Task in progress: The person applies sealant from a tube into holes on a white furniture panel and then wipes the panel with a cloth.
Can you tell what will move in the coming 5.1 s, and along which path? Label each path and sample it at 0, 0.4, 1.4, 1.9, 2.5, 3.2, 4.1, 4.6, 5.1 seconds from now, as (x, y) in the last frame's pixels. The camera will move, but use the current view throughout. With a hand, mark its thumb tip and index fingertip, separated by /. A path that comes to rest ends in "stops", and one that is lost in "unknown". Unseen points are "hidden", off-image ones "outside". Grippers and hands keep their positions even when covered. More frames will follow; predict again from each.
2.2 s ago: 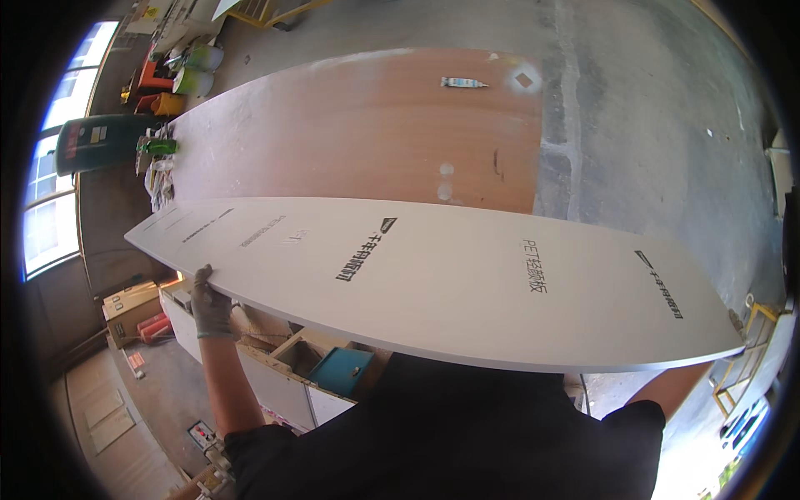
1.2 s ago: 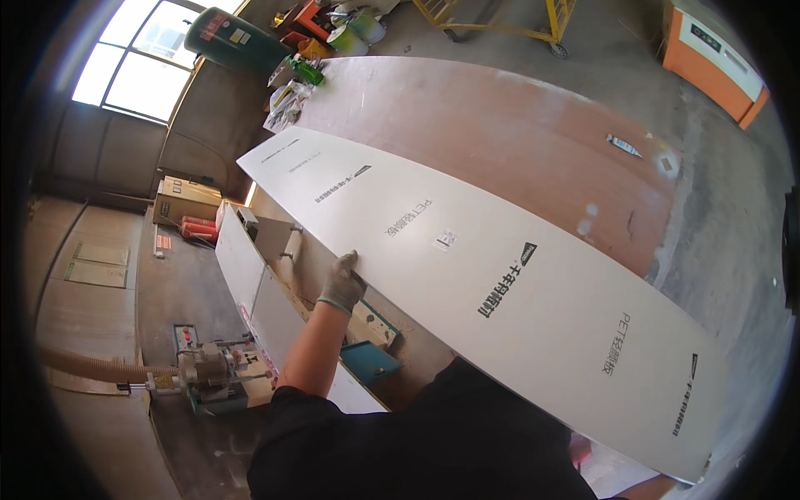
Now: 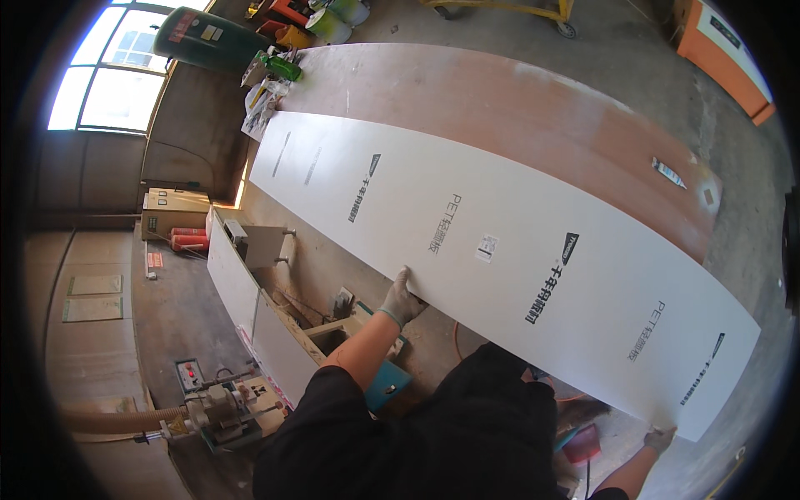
long white furniture panel: (469, 237) (509, 249) (662, 345) (673, 346) (677, 343) (668, 344) (641, 313) (640, 318) (640, 321)
off-white wiping cloth: hidden hidden (708, 411) (746, 350) (747, 353) (699, 429) (685, 429) (654, 425) (644, 419)
left hand: (404, 266)/(419, 269) (398, 260)/(407, 284) (684, 283)/(688, 251) (688, 291)/(690, 255) (687, 291)/(690, 256) (685, 286)/(691, 253) (692, 265)/(688, 228) stops
right hand: (678, 426)/(674, 418) (672, 425)/(667, 417) (703, 417)/(720, 399) (749, 351)/(743, 344) (750, 350)/(740, 353) (705, 422)/(695, 424) (675, 426)/(685, 427) (676, 424)/(670, 414) (675, 427)/(671, 417)

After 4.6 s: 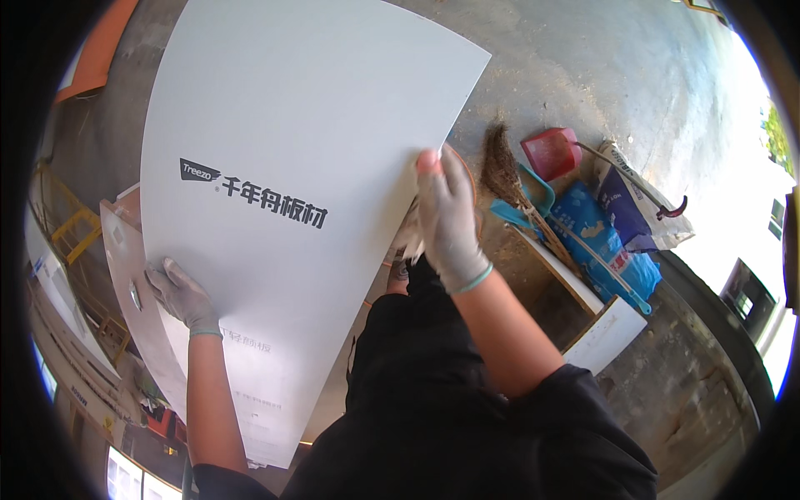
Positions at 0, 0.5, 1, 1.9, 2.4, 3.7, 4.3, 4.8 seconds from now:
long white furniture panel: (269, 250) (272, 253) (271, 251) (270, 248) (258, 249) (244, 258) (249, 262) (250, 262)
off-white wiping cloth: (419, 219) (400, 251) (424, 204) (483, 76) (470, 94) (476, 110) (474, 111) (463, 129)
left hand: (166, 260)/(145, 264) (168, 260)/(146, 265) (169, 259)/(147, 264) (167, 260)/(146, 264) (165, 263)/(146, 264) (162, 281)/(145, 276) stops
right hand: (427, 149)/(423, 140) (445, 134)/(443, 118) (433, 126)/(458, 106) (473, 99)/(480, 85) (470, 117)/(474, 101) (492, 65)/(492, 76) (495, 68)/(492, 73) (483, 81)/(484, 87)

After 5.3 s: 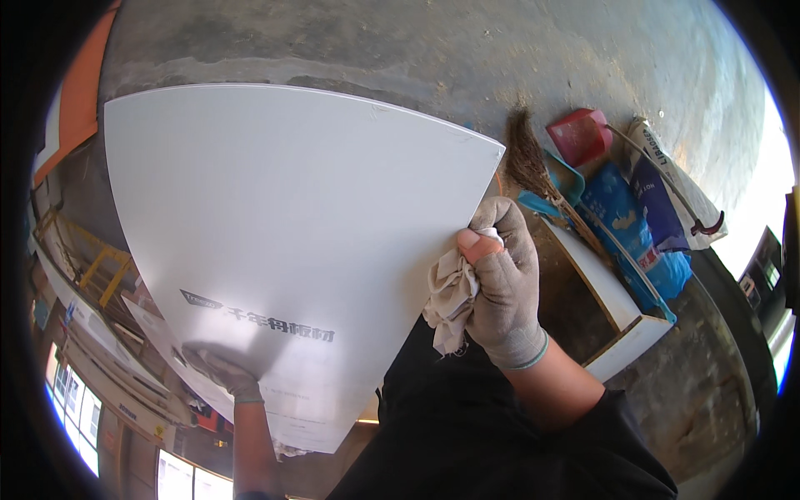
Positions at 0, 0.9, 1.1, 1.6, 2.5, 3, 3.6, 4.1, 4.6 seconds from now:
off-white wiping cloth: (451, 290) (493, 218) (466, 207) (479, 169) (466, 235) (474, 239) (484, 220) (468, 248) (487, 217)
right hand: (473, 219)/(478, 217) (516, 215)/(514, 179) (475, 175)/(492, 172) (478, 144)/(500, 158) (502, 177)/(495, 178) (503, 171)/(483, 163) (523, 162)/(501, 152) (503, 184)/(491, 177) (517, 158)/(506, 155)

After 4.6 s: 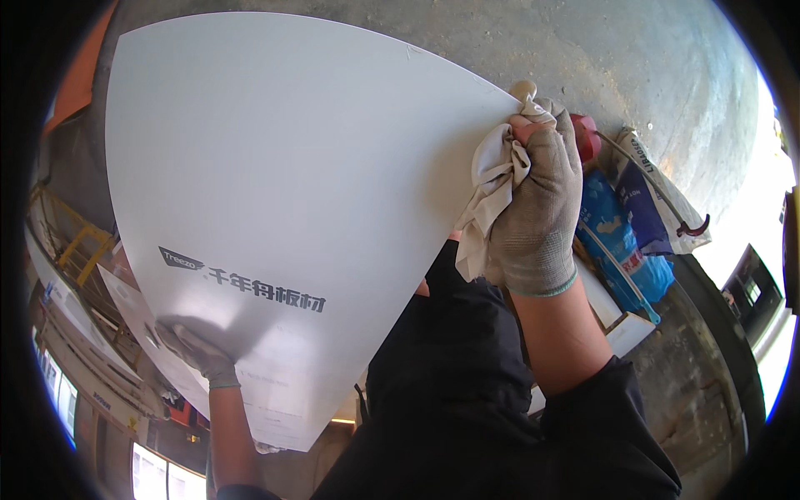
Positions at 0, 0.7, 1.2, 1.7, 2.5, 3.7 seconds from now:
off-white wiping cloth: (495, 181) (501, 129) (481, 166) (531, 96) (490, 74) (493, 126)
right hand: (527, 125)/(516, 122) (531, 99)/(540, 87) (490, 147)/(501, 148) (584, 89)/(544, 60) (498, 109)/(491, 81) (514, 128)/(510, 107)

